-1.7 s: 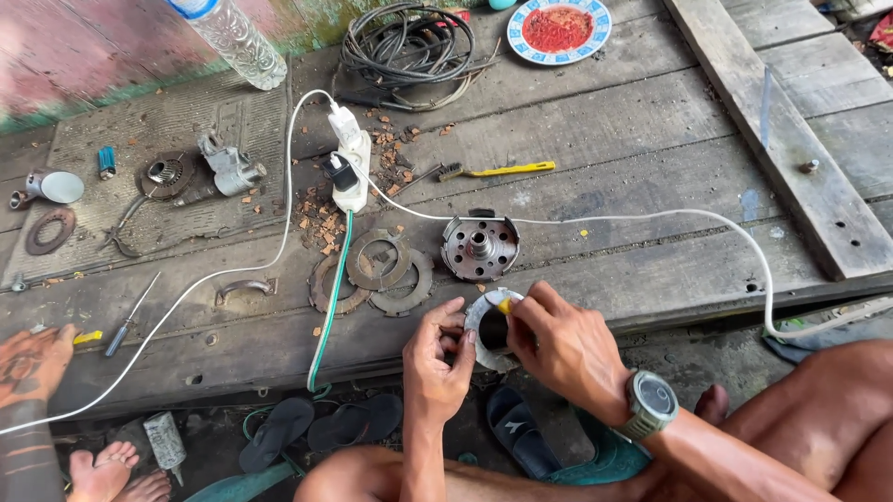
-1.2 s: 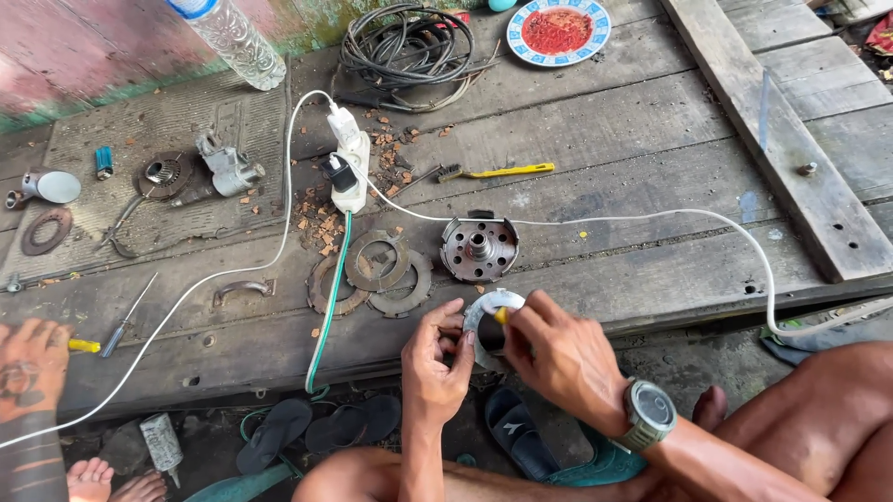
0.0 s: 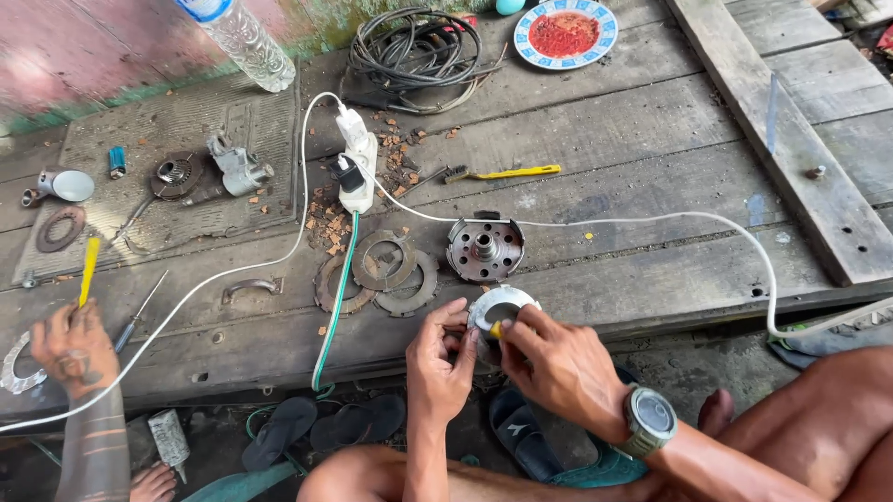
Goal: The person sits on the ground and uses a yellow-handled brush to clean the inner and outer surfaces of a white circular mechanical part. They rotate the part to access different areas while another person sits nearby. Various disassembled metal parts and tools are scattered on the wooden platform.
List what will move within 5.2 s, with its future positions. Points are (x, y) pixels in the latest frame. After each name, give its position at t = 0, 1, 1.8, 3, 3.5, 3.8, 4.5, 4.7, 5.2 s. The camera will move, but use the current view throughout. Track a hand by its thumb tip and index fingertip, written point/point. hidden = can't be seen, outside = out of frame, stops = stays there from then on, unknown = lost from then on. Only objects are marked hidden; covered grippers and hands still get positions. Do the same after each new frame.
small yellow-handled cleaning tool: (497, 330) (499, 319) (496, 332) (504, 311) (498, 321) (506, 310) (499, 325) (499, 318) (506, 304)
right hand: (506, 342)/(511, 340) (510, 332)/(511, 328) (507, 342)/(504, 333) (514, 322)/(517, 320) (507, 335)/(511, 330) (513, 324)/(517, 321) (508, 339)/(509, 332) (508, 330)/(507, 321) (513, 320)/(514, 310)

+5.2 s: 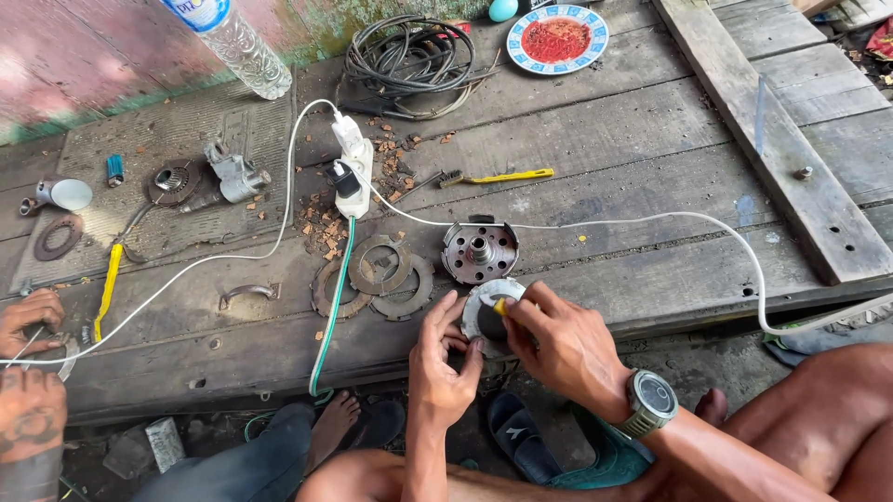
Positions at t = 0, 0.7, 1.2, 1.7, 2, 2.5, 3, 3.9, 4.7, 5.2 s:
small yellow-handled cleaning tool: (501, 307) (505, 324) (502, 328) (493, 332) (493, 331) (496, 325) (502, 315) (494, 327) (494, 328) (501, 321)
left hand: (480, 344)/(452, 294) (477, 330)/(461, 301) (476, 334)/(464, 297) (471, 338)/(471, 296) stops
right hand: (509, 322)/(509, 312) (502, 331)/(504, 320) (504, 336)/(503, 327) (503, 344)/(503, 339) (502, 344)/(503, 336) (505, 340)/(507, 334) (511, 330)/(510, 321) (504, 341)/(505, 335) (503, 339)/(505, 335) (512, 335)/(513, 334)

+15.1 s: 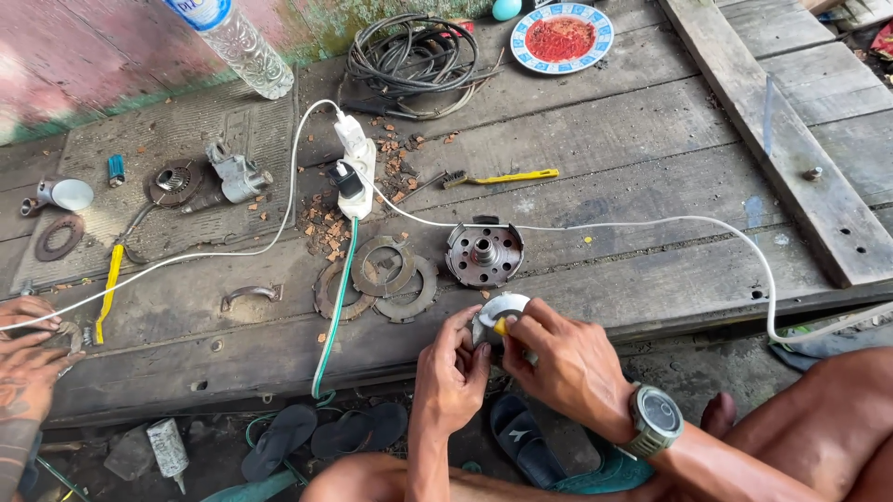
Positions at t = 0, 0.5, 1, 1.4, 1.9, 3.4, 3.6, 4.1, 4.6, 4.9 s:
shiny silver notched clutch ring: (504, 322) (504, 323) (503, 323) (504, 323) (507, 330) (486, 303) (492, 319) (497, 344) stops
small yellow-handled cleaning tool: (501, 326) (505, 320) (500, 326) (506, 320) (556, 287) (552, 308) (559, 307) (564, 378) (554, 371) (547, 367)
left hand: (488, 347)/(482, 308) (485, 347)/(482, 309) (488, 348)/(482, 309) (487, 347)/(483, 309) (482, 344)/(475, 305) (477, 337)/(450, 302) (469, 339)/(462, 322) (479, 366)/(473, 372) (484, 361)/(473, 360) (483, 359)/(473, 362)
right hand: (510, 339)/(512, 334) (513, 333)/(515, 326) (508, 338)/(511, 333) (514, 332)/(515, 326) (548, 289)/(556, 292) (544, 319)/(551, 304) (552, 317)/(560, 303) (553, 383)/(568, 383) (546, 376)/(566, 383) (545, 372)/(561, 386)

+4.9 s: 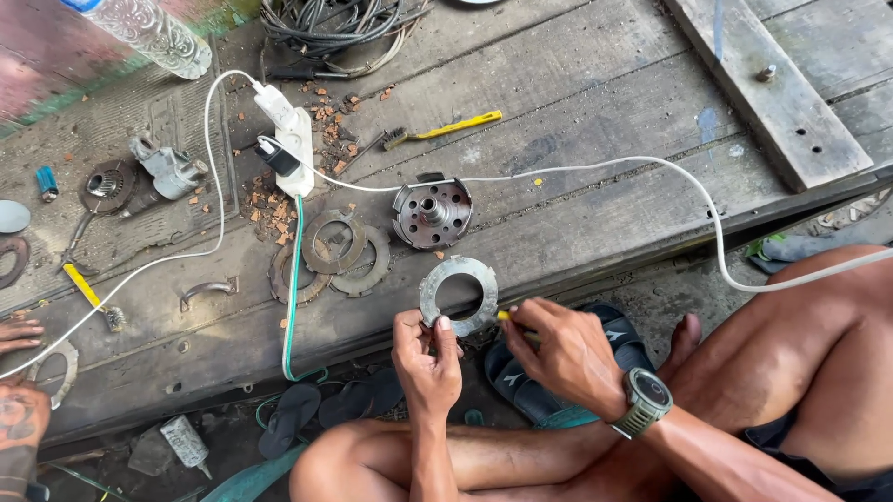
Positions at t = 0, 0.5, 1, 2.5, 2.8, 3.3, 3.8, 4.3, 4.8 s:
left hand: (444, 320)/(436, 324) (446, 322)/(438, 327) (448, 322)/(438, 328) (449, 324)/(439, 332) (449, 325)/(441, 333) (447, 324)/(439, 330) (436, 321)/(429, 307) (429, 319)/(420, 302) (436, 314)/(432, 312)

